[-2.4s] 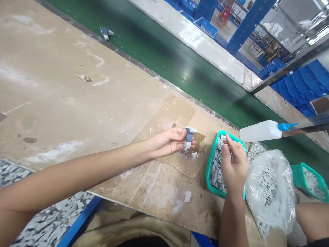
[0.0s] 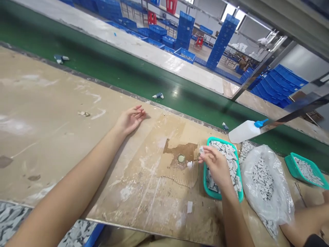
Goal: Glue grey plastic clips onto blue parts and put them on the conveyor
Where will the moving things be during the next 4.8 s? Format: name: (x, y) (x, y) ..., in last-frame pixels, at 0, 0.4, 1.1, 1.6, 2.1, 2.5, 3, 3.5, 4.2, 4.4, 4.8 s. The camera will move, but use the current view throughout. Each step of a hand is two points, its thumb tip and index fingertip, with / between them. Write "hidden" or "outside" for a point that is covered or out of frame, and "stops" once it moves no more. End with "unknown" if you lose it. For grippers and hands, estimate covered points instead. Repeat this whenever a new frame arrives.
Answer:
blue plastic part: (225, 126) (225, 126) (225, 126) (225, 126) (225, 126) (225, 126) (185, 110) (174, 140) (181, 157) (181, 156) (179, 158)
grey plastic clip: (202, 150) (183, 157) (179, 157) (179, 158) (179, 157) (180, 156) (183, 156) (192, 150) (184, 152) stops
left hand: (142, 113)/(141, 107) (138, 109)/(139, 105) (137, 109)/(140, 106) (136, 110)/(140, 106) (140, 111)/(142, 107) (177, 120)/(182, 118) (189, 114)/(190, 111) (180, 144)/(178, 139) (183, 164)/(184, 153) (185, 161)/(185, 151) (185, 161)/(184, 154)
right hand: (202, 153)/(201, 149) (185, 160)/(183, 156) (184, 163)/(181, 159) (183, 163)/(179, 160) (183, 162)/(180, 158) (185, 160)/(179, 158) (187, 159)/(180, 158) (195, 156)/(191, 150) (192, 159)/(187, 152) (191, 160)/(186, 153) (189, 162)/(183, 153)

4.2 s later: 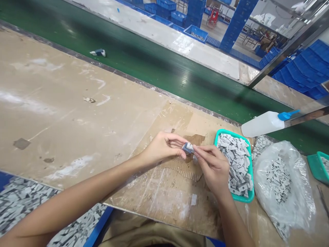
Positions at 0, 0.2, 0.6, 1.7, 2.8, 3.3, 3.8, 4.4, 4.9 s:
blue plastic part: (187, 148) (187, 148) (186, 149) (169, 134) (176, 92) (167, 86) stops
blue plastic part: hidden (250, 107) (250, 107) (250, 107) (250, 107) (250, 107) (237, 100) (160, 125) (146, 128)
grey plastic clip: (190, 146) (189, 146) (188, 146) (173, 127) (183, 90) hidden hidden hidden hidden
grey plastic clip: hidden hidden hidden hidden hidden (223, 148) (225, 145) (189, 149) (185, 151)
left hand: (188, 158)/(189, 146) (189, 156)/(190, 145) (190, 156)/(189, 148) (171, 132)/(174, 127) (182, 92)/(180, 89) (200, 102)/(205, 96) (211, 101)/(211, 99) (176, 118)/(176, 115) (177, 118)/(179, 117)
right hand: (199, 154)/(193, 146) (196, 155)/(191, 147) (195, 156)/(188, 147) (224, 145)/(220, 137) (224, 160)/(217, 154) (225, 153)/(220, 147) (231, 150)/(222, 142) (193, 153)/(187, 150) (188, 155)/(185, 152)

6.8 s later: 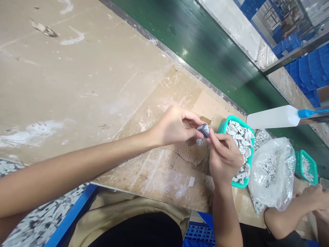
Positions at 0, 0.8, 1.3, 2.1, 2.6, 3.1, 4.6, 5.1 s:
blue plastic part: (204, 130) (189, 100) (212, 70) (198, 49) stops
grey plastic clip: (207, 129) (189, 92) (211, 75) hidden hidden hidden hidden hidden
white glue bottle with blue nozzle: (274, 117) (274, 117) (274, 117) (275, 120) (269, 88) (142, 123) (236, 87) (275, 118)
left hand: (206, 137)/(208, 130) (184, 101)/(190, 92) (209, 78)/(206, 69) (275, 132)/(278, 109) (266, 112)/(284, 70) (146, 134)/(168, 112) (238, 107)/(248, 59) (270, 127)/(282, 107)
right hand: (211, 140)/(209, 130) (225, 139)/(226, 123) (237, 146)/(237, 130) (254, 157)/(253, 145) (274, 167)/(278, 158) (277, 162)/(275, 151) (228, 137)/(223, 141) (233, 139)/(226, 133)

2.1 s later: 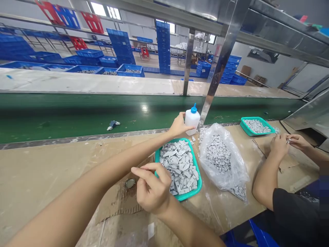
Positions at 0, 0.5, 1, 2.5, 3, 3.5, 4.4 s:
blue plastic part: hidden (174, 123) (174, 123) (174, 123) (174, 123) (174, 123) (120, 135)
grey plastic clip: hidden hidden hidden hidden hidden (160, 159) (146, 165)
white glue bottle with blue nozzle: (192, 121) (128, 129) (52, 224) (102, 146) (185, 122) (186, 126) (186, 126)
left hand: (196, 128)/(188, 114) (135, 142)/(127, 118) (63, 230)/(82, 191) (109, 156)/(100, 129) (188, 129)/(183, 113) (151, 124)/(150, 117) (119, 132)/(120, 137)
right hand: (145, 175)/(130, 171) (162, 170)/(149, 166) (171, 161)/(164, 156) (164, 161)/(166, 165) (168, 159)/(165, 158) (165, 159)/(160, 158) (138, 168)/(147, 157)

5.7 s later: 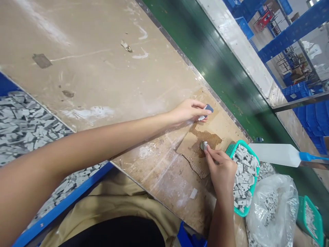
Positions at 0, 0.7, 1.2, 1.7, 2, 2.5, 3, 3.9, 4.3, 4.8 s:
blue plastic part: (208, 110) (225, 138) (226, 144) (234, 144) (269, 152) (255, 149) (242, 83) (196, 3) stops
blue plastic part: (259, 139) (259, 139) (259, 139) (259, 139) (259, 139) (259, 139) (259, 139) (271, 106) (237, 124) (212, 121)
grey plastic clip: (205, 145) (227, 145) (219, 143) (216, 140) (216, 134) (211, 129) (220, 83) hidden hidden hidden
grey plastic clip: hidden hidden hidden hidden hidden hidden hidden (240, 153) (213, 147) (207, 145)
left hand: (216, 115)/(209, 114) (214, 146)/(216, 139) (213, 151)/(218, 145) (210, 146)/(214, 143) (215, 139)/(217, 135) (207, 135)/(211, 129) (218, 81)/(218, 75) (233, 103)/(227, 91) (215, 124)/(213, 114) (214, 128)/(211, 118)
right hand: (206, 151)/(204, 147) (228, 155)/(232, 145) (222, 154)/(223, 145) (219, 154)/(213, 140) (251, 158)/(249, 144) unknown

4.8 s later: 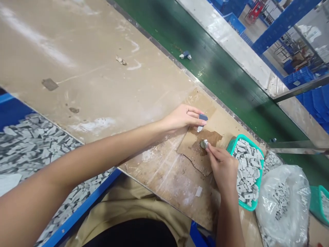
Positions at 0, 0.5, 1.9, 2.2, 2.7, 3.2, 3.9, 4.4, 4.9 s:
blue plastic part: (203, 119) (203, 122) (214, 145) (216, 144) (228, 140) (255, 140) (246, 86) (254, 80) (254, 80)
blue plastic part: (273, 140) (273, 140) (273, 140) (273, 140) (273, 140) (273, 140) (273, 140) (273, 140) (311, 112)
grey plastic clip: (206, 143) (205, 143) (215, 145) (214, 144) (213, 132) (206, 123) (211, 86) hidden hidden
grey plastic clip: hidden hidden hidden hidden hidden hidden hidden (250, 153) (259, 156)
left hand: (209, 125)/(206, 116) (209, 125)/(208, 120) (213, 156)/(214, 146) (215, 153)/(213, 145) (211, 137)/(213, 133) (202, 127)/(207, 122) (211, 88)/(209, 81) (231, 97)/(224, 90) (235, 102)/(233, 95)
right hand: (209, 149)/(204, 145) (207, 150)/(203, 145) (225, 155)/(217, 145) (224, 154)/(212, 145) (237, 150)/(239, 138) (264, 158)/(259, 151) (241, 160)/(236, 155) (253, 156)/(250, 147) (269, 159)/(259, 151)

